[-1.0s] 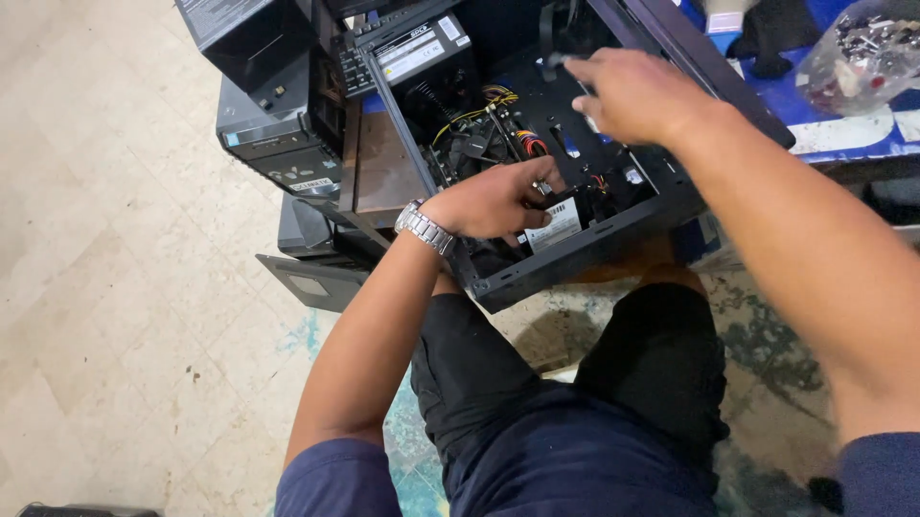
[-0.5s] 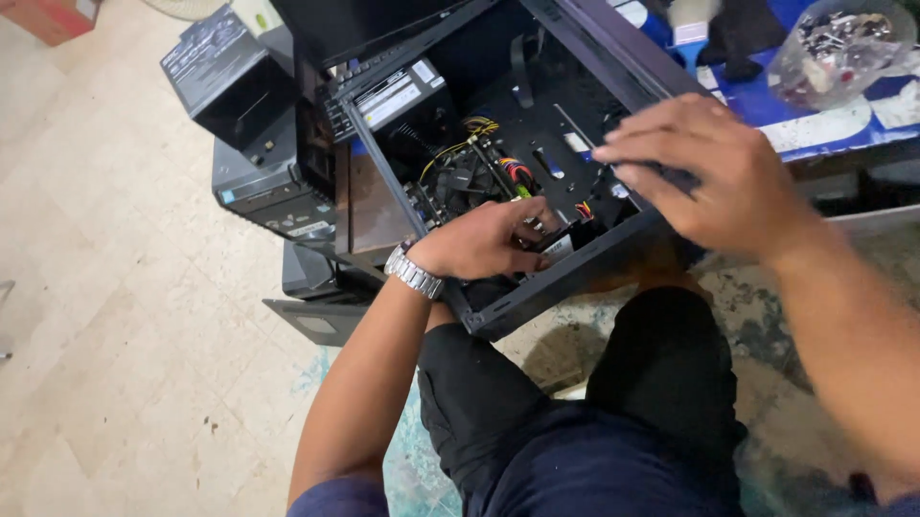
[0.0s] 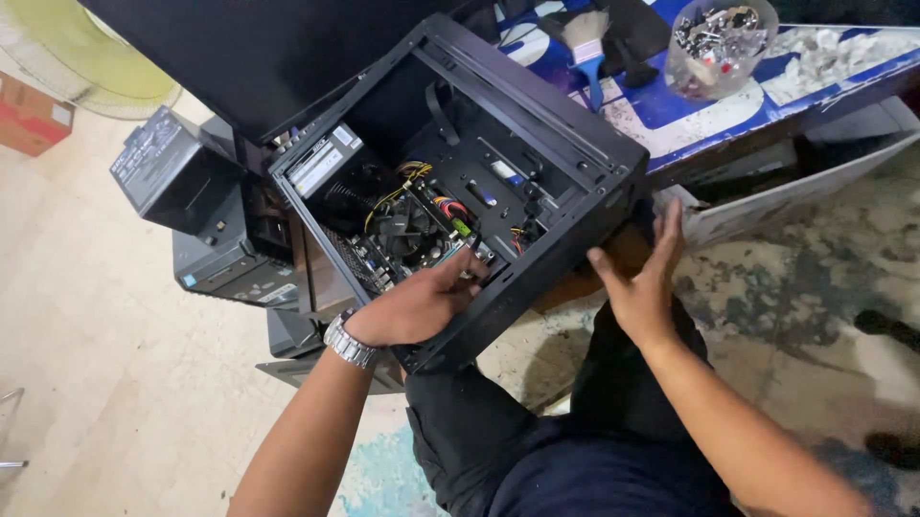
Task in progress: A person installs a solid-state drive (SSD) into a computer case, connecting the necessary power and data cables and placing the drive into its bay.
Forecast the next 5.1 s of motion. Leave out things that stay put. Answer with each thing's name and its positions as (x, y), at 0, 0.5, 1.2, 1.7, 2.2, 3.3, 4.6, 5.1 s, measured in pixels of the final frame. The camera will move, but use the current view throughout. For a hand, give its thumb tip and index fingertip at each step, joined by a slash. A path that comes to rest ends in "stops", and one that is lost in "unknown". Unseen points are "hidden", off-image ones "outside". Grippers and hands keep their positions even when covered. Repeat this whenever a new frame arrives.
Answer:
black open computer case: (453, 194) (461, 183) (476, 184) (479, 183) (445, 189) (453, 198) (471, 220) (460, 218)
solid-state drive with white label: (482, 280) hidden hidden (482, 298) (462, 293) (475, 276) hidden (475, 269)
red, yellow and black power cable: (517, 237) (517, 237) (517, 237) (531, 235) (512, 237) (518, 225) (503, 234) (496, 229)
left hand: (483, 290)/(493, 281) (507, 305)/(499, 296) (526, 273)/(536, 259) (494, 288)/(520, 276) (451, 291)/(499, 264) (469, 269)/(515, 244) (463, 289)/(495, 273) (453, 277)/(493, 250)
right hand: (588, 251)/(671, 205) (572, 243)/(568, 244) (589, 236)/(581, 245) (580, 242)/(567, 253) (578, 227)/(586, 172) (535, 242)/(544, 212) (586, 296)/(578, 266) (563, 260)/(542, 228)

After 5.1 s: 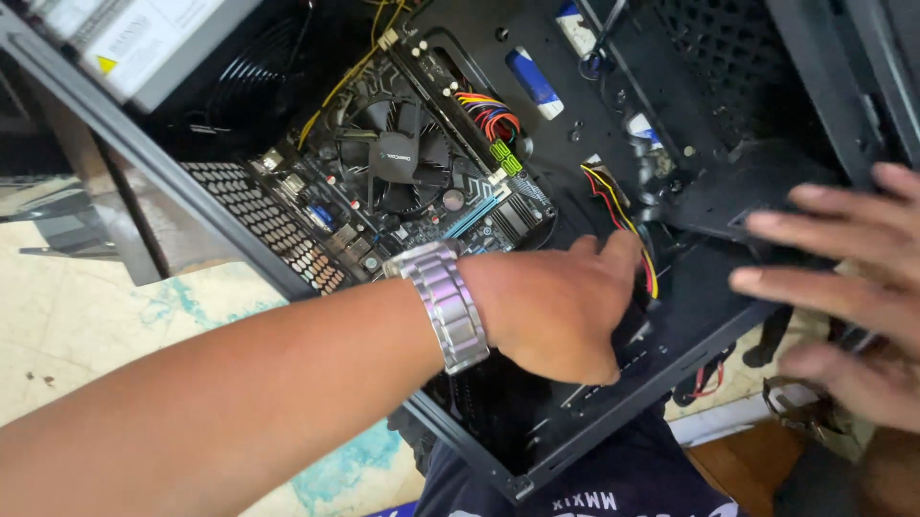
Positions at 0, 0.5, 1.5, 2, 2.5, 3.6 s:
black open computer case: (517, 158) (517, 158) (517, 158) (517, 158) (556, 175) (665, 192)
solid-state drive with white label: (621, 333) (607, 296) (587, 341) (607, 359) (623, 378) (670, 401)
red, yellow and black power cable: (625, 223) (636, 165) (653, 239) (653, 250) (667, 254) (767, 288)
left hand: (607, 371)/(622, 270) (665, 284)/(632, 239) (618, 371)/(627, 307) (591, 377)/(606, 363) (648, 378)/(661, 331) (733, 431)/(713, 341)
right hand: (777, 338)/(753, 272) (658, 227)/(678, 181) (699, 216)/(714, 215) (784, 300)/(758, 279) (792, 277)/(750, 251) outside

